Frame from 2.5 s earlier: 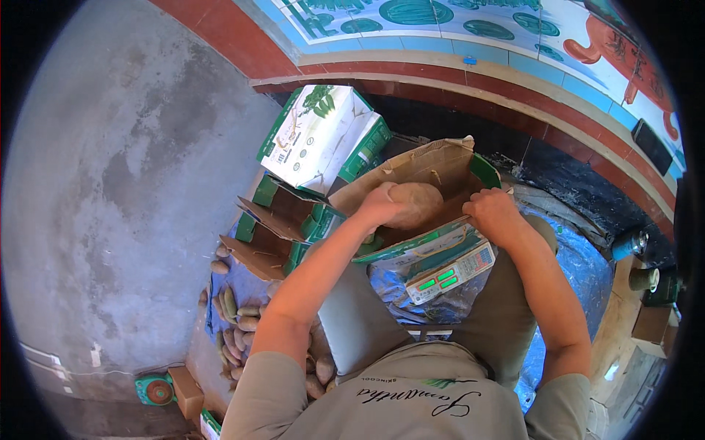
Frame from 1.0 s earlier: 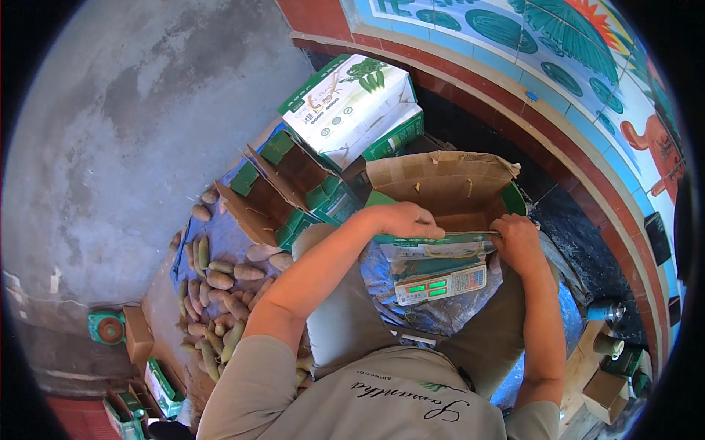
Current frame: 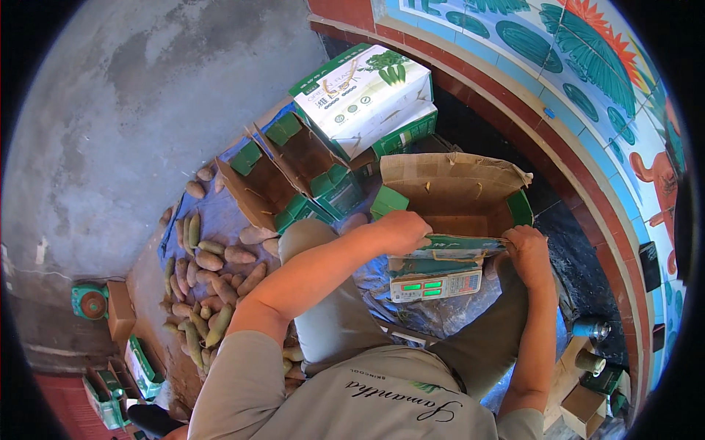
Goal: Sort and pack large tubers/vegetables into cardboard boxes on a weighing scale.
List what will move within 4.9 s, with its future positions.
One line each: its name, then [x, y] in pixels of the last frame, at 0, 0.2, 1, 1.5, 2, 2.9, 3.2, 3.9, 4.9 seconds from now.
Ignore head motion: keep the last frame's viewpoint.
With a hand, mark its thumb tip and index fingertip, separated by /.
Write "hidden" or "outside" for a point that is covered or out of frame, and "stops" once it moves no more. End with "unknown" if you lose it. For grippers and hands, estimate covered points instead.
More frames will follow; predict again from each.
open green cardboard box: [454, 211] [456, 211] [455, 216] [457, 218] [453, 219] [457, 213] [462, 210] [470, 214] [456, 219]
oblong brown tuber: hidden hidden hidden hidden hidden [257, 302] [257, 302] [259, 306] [293, 310]
left hand: [429, 246]/[421, 241] [430, 245]/[421, 241] [435, 248]/[425, 243] [425, 247]/[425, 231] [281, 212]/[282, 207] [289, 340]/[277, 328] [285, 335]/[272, 324] [260, 307]/[238, 301] [293, 310]/[290, 313]
right hand: [512, 244]/[511, 240] [513, 244]/[511, 240] [514, 248]/[515, 243] [505, 254]/[511, 245] [504, 253]/[512, 243] [523, 225]/[526, 225] [526, 224]/[529, 225] [529, 215]/[531, 222] [517, 222]/[523, 227]

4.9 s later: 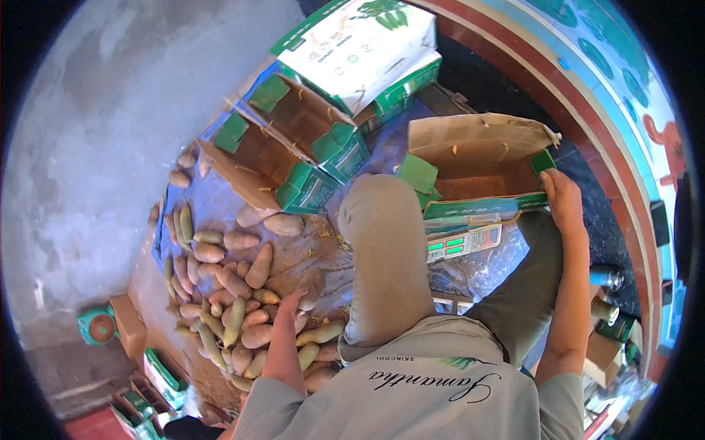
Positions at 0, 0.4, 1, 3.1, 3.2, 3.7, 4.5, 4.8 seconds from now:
oblong brown tuber: [307, 289] [284, 218] [456, 161] hidden hidden hidden hidden hidden
long pale brown tuber: [283, 224] [283, 224] [283, 224] [283, 224] [283, 224] [278, 225] [301, 228] [310, 229]
left hand: [308, 289]/[304, 293] [270, 242]/[276, 225] [463, 161]/[442, 137] [308, 288]/[307, 288] [305, 278]/[304, 276] [303, 244]/[297, 227] [294, 239]/[294, 230] [312, 261]/[304, 248]
right hand: [546, 176]/[550, 180] [527, 206]/[539, 200] [524, 213]/[532, 208] [536, 194]/[533, 187] [535, 192]/[531, 184] [538, 202]/[535, 192] [534, 204]/[532, 192] [533, 206]/[532, 196]

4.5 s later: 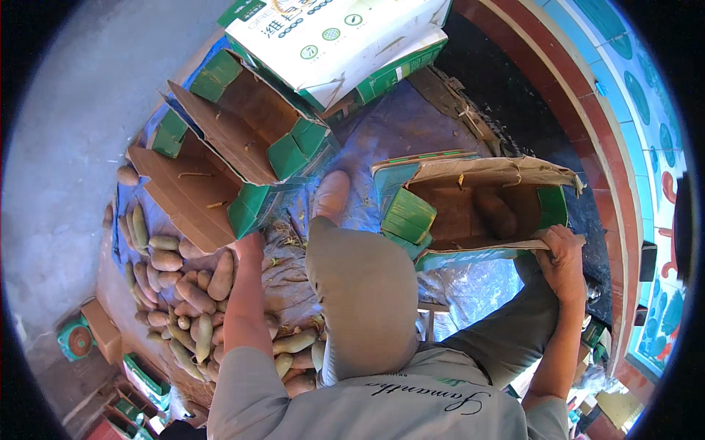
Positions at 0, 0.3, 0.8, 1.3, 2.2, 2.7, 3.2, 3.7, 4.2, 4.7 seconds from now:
open green cardboard box: [479, 211] [479, 213] [490, 215] [497, 213] [494, 214] [488, 211] stops
long pale brown tuber: [264, 240] [273, 241] [263, 281] [469, 299] hidden hidden hidden hidden hidden hidden
left hand: [258, 241]/[257, 229] [278, 265]/[269, 250] [247, 273]/[236, 273] [342, 267]/[310, 222] [373, 213]/[372, 190] [257, 269]/[252, 264] [277, 333]/[269, 320] [301, 347]/[293, 335] [299, 350]/[295, 342] [296, 356]/[291, 347]
right hand: [541, 252]/[543, 240] [540, 255]/[542, 247] [529, 256]/[537, 255] [520, 254]/[524, 246] [522, 243]/[525, 238] [522, 250]/[527, 243] [524, 250]/[532, 244] [527, 250]/[535, 242] unknown

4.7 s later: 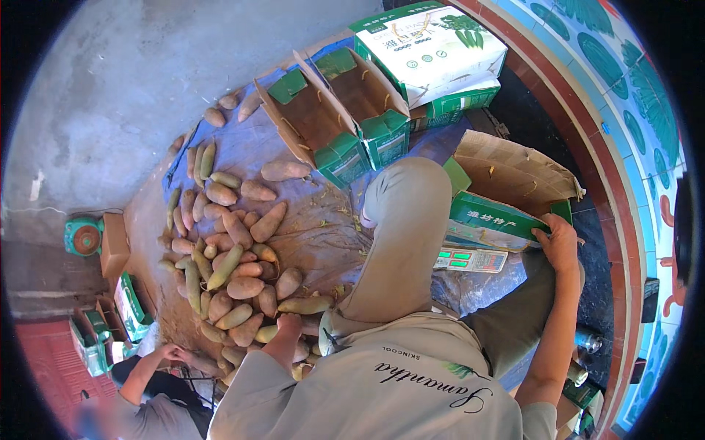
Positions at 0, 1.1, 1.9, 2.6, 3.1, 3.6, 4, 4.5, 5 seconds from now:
open green cardboard box: [510, 196] [509, 199] [511, 198] [507, 200] [506, 195] [507, 188] [507, 181] [502, 176] [506, 195]
left hand: [299, 329]/[298, 319] [354, 132]/[336, 115] [426, 138]/[428, 129] [302, 242]/[299, 241] [301, 290]/[298, 286] [310, 286]/[306, 287] [290, 283]/[287, 281] [294, 287]/[291, 285] [301, 295]/[295, 290]
right hand: [539, 232]/[546, 226] [532, 237]/[538, 231] [531, 233]/[536, 230] [533, 242]/[539, 233] [542, 237]/[545, 232] [550, 227]/[548, 219] [554, 219]/[550, 208] [554, 209]/[551, 197] [549, 234]/[552, 227]

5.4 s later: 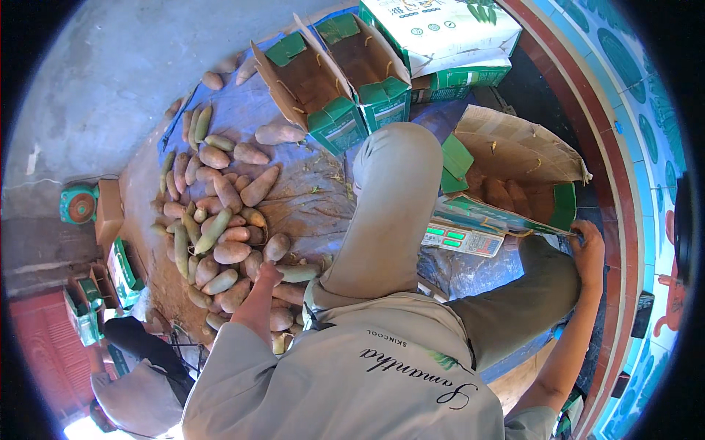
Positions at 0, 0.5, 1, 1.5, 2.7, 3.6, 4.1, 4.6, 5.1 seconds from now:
open green cardboard box: [509, 178] [516, 180] [523, 185] [520, 187] [511, 177] stops
tapered brown tuber: [277, 247] [279, 247] [285, 246] [280, 258] [373, 108] [483, 187] stops
left hand: [283, 275]/[276, 263] [286, 267]/[274, 248] [289, 253]/[280, 236] [290, 264]/[293, 254] [385, 125]/[373, 79] [321, 155]/[319, 146] [293, 267]/[291, 255] [307, 291]/[304, 268] [320, 292]/[329, 271]
right hand: [574, 238]/[577, 227] [599, 257]/[598, 240] [601, 258]/[601, 252] [600, 252]/[599, 248] [588, 236]/[588, 235] [584, 233]/[585, 233] [589, 234]/[590, 232] [588, 228]/[589, 227] [587, 227]/[588, 226]

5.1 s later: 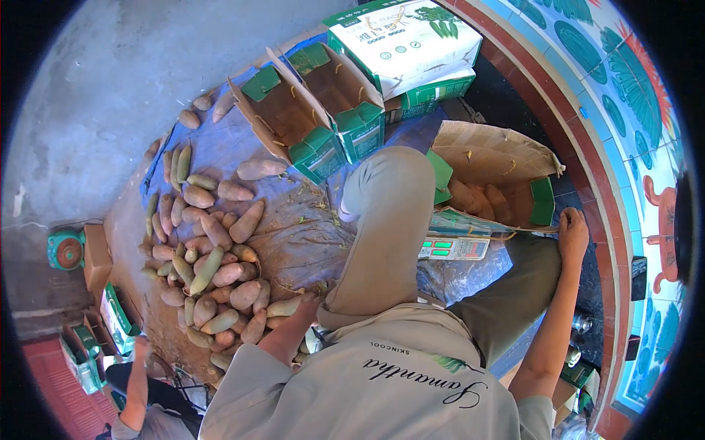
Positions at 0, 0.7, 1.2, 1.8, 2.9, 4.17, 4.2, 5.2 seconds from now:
long green radish: hidden hidden hidden [360, 123] [488, 184] stops
left hand: [319, 319]/[325, 297] [323, 314]/[324, 293] [305, 308]/[297, 294] [370, 149]/[349, 135] [292, 251]/[284, 249] [300, 310]/[292, 293] [299, 311]/[292, 294] [290, 318]/[277, 299]

